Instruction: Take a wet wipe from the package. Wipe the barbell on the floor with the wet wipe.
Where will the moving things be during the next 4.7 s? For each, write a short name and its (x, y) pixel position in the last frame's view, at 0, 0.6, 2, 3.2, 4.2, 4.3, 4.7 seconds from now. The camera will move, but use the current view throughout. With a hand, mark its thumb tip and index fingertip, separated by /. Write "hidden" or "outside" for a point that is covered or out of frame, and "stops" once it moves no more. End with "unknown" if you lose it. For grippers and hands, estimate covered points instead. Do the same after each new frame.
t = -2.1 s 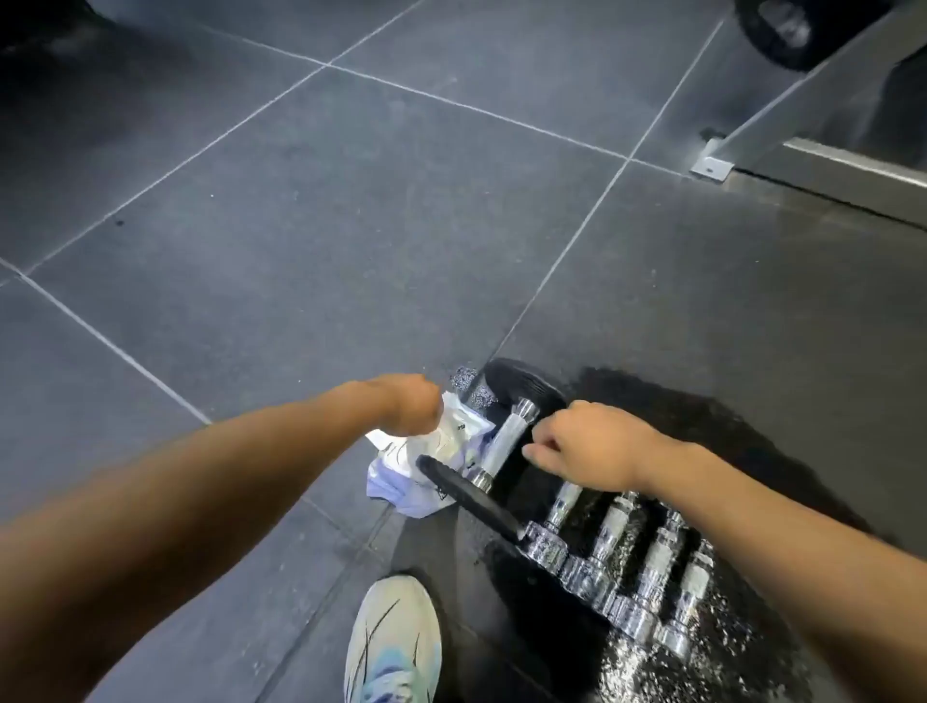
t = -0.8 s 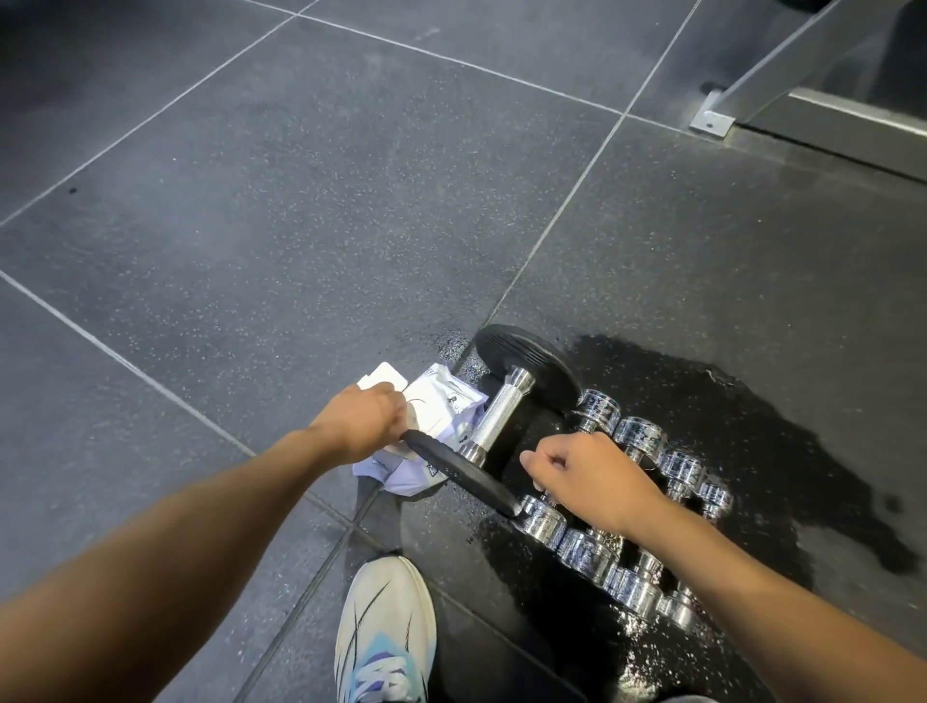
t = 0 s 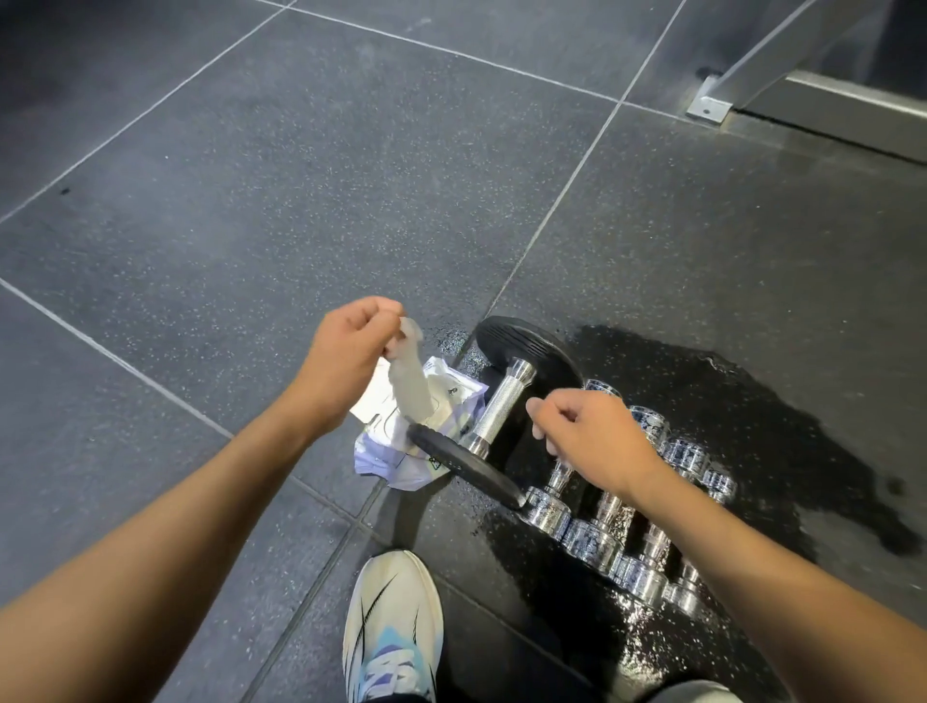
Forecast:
white wet wipe: (408, 374) (484, 402) (504, 408) (489, 431) (486, 421) (483, 428) (512, 391)
left hand: (395, 328)/(407, 342) (456, 343)/(459, 347) (521, 482)/(494, 484) (451, 387)/(449, 399) (444, 379)/(447, 400) (446, 381)/(450, 402) (438, 378)/(443, 398)
right hand: (534, 401)/(544, 440) (516, 376)/(507, 385) (576, 423)/(575, 432) (495, 423)/(491, 416) (493, 410)/(488, 404) (492, 426)/(483, 415) (483, 444)/(463, 440)

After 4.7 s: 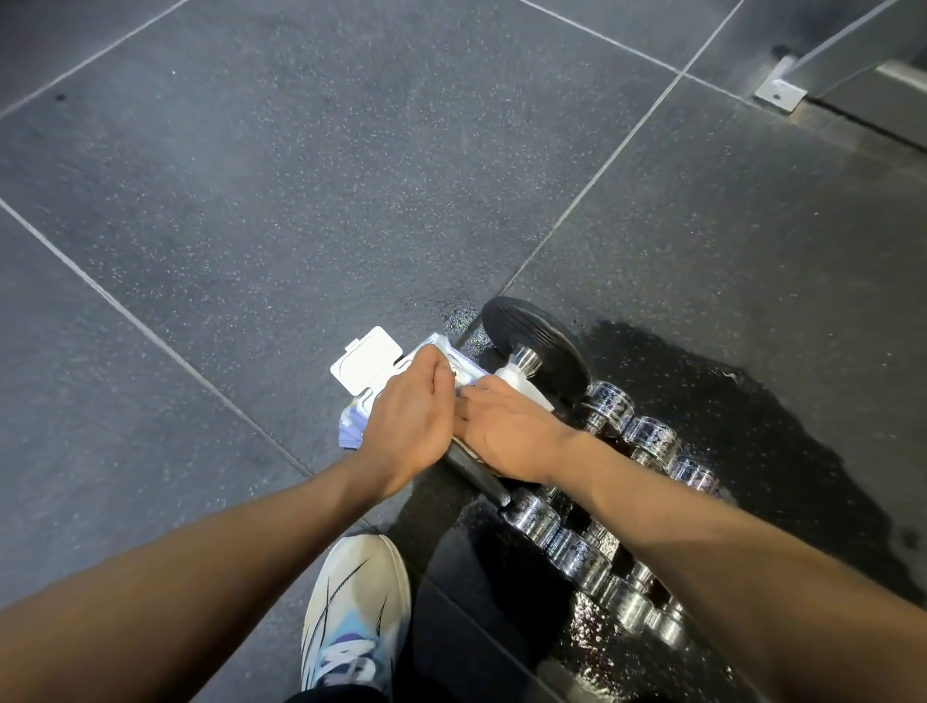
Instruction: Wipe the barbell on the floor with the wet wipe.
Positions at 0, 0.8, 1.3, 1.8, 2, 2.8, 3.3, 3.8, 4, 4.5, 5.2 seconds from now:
white wet wipe: (517, 384) (503, 378) (467, 434) (485, 410) (515, 363) (497, 391) (508, 358) (512, 377) (503, 394) (511, 363) (485, 410)
right hand: (477, 437)/(457, 429) (483, 443)/(448, 415) (486, 448)/(473, 425) (498, 392)/(491, 392) (494, 408)/(477, 394) (483, 436)/(471, 419) (515, 409)/(488, 384) (476, 433)/(466, 424) (498, 423)/(487, 414) (495, 393)/(485, 394) (499, 411)/(496, 395)

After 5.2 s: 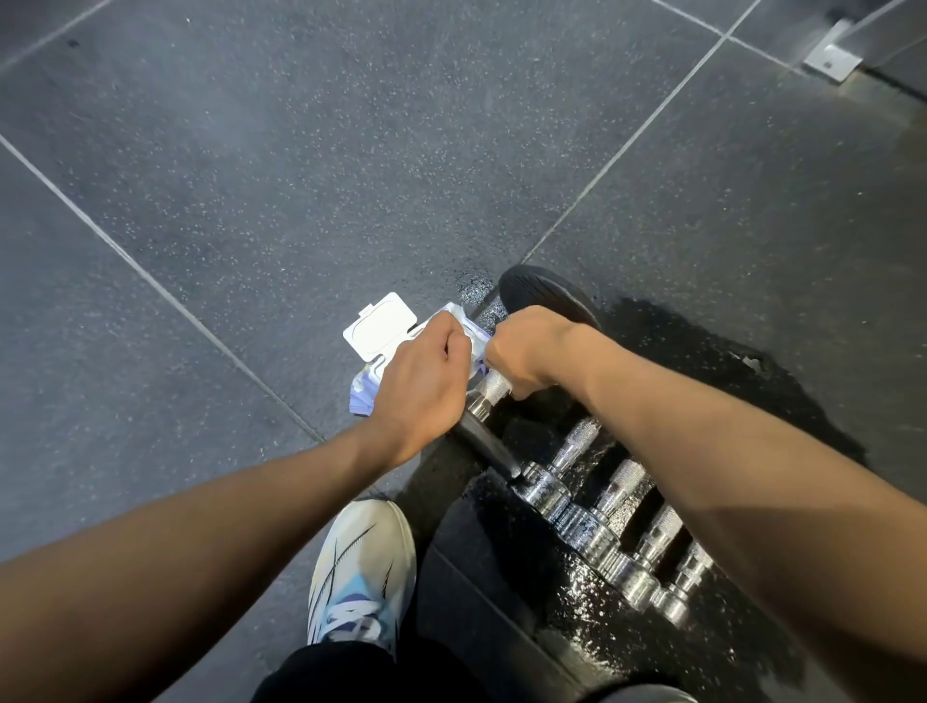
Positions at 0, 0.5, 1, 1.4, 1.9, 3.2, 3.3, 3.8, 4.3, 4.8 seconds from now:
white wet wipe: (498, 383) (523, 349) (523, 411) (500, 378) (515, 358) (497, 386) (496, 386) (493, 400) (525, 419) (505, 363)
right hand: (513, 384)/(511, 367) (482, 401)/(467, 394) (494, 423)/(483, 397) (518, 376)/(504, 373) (492, 424)/(454, 387) (476, 403)/(471, 383) (473, 405)/(470, 382) (503, 424)/(458, 388) (506, 422)/(510, 411) (514, 364)/(502, 363)

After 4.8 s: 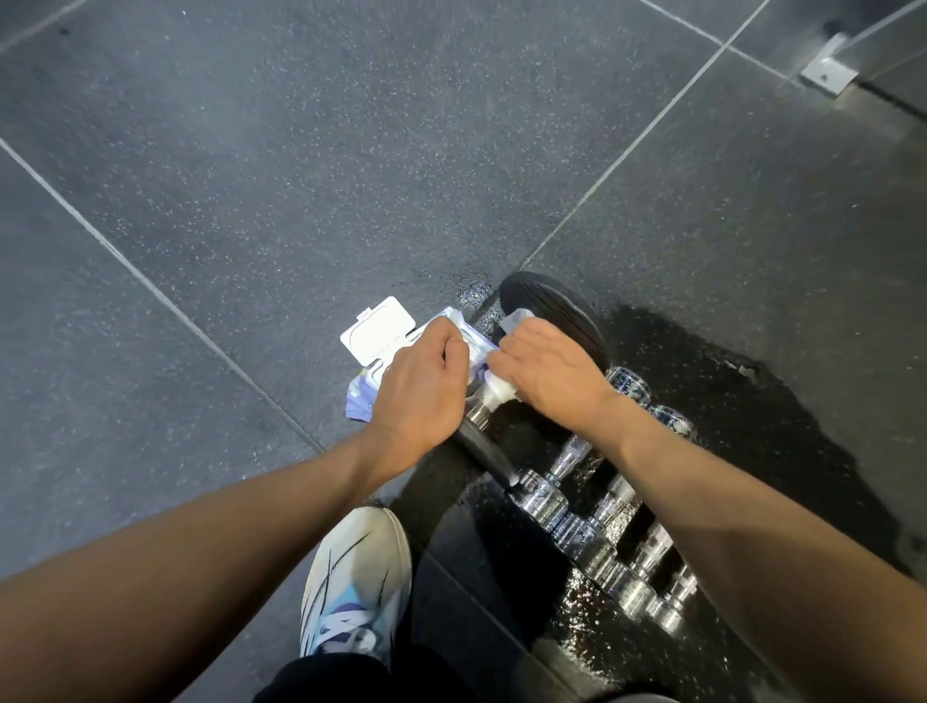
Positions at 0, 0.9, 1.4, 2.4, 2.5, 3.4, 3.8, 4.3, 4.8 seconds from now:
white wet wipe: (504, 370) (520, 354) (516, 390) (497, 389) (496, 389) (520, 360) (520, 420) (518, 395) (502, 372)
right hand: (514, 371)/(501, 370) (491, 389)/(474, 390) (506, 400)/(513, 382) (519, 382)/(513, 380) (506, 386)/(516, 384) (475, 400)/(470, 401) (499, 426)/(496, 406) (519, 406)/(520, 388) (511, 369)/(503, 372)

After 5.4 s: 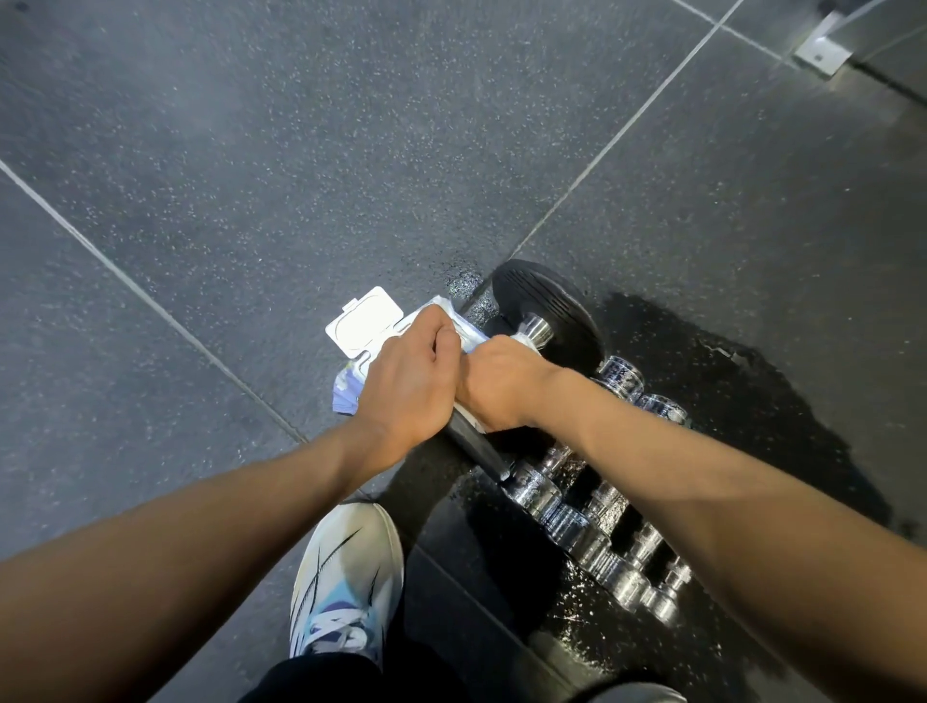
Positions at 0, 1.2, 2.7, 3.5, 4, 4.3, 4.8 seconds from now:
white wet wipe: (492, 380) (513, 346) (512, 340) (519, 407) (491, 379) (514, 339) (509, 403)
right hand: (482, 403)/(471, 393) (480, 380)/(465, 375) (486, 380)/(474, 374) (503, 417)/(501, 398) (496, 386)/(492, 372) (486, 375)/(479, 374) (489, 411)/(485, 399)

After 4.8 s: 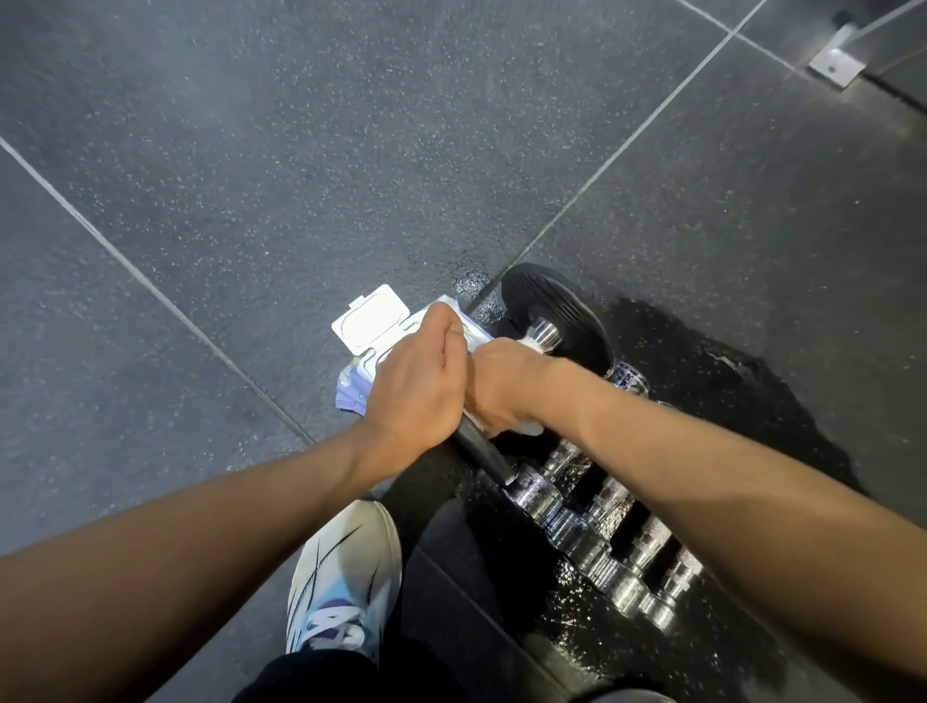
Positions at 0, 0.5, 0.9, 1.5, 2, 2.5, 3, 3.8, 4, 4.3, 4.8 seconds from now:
white wet wipe: (513, 406) (500, 382) (516, 347) (515, 407) (495, 370) (497, 378) (502, 369) (518, 355) (513, 357) (506, 366) (514, 416)
right hand: (492, 413)/(489, 401) (518, 378)/(507, 372) (486, 382)/(478, 379) (497, 408)/(483, 387) (505, 368)/(496, 362) (510, 420)/(468, 375) (521, 379)/(506, 360) (475, 395)/(459, 396) (516, 445)/(459, 381) (506, 429)/(461, 387) (495, 425)/(495, 404)

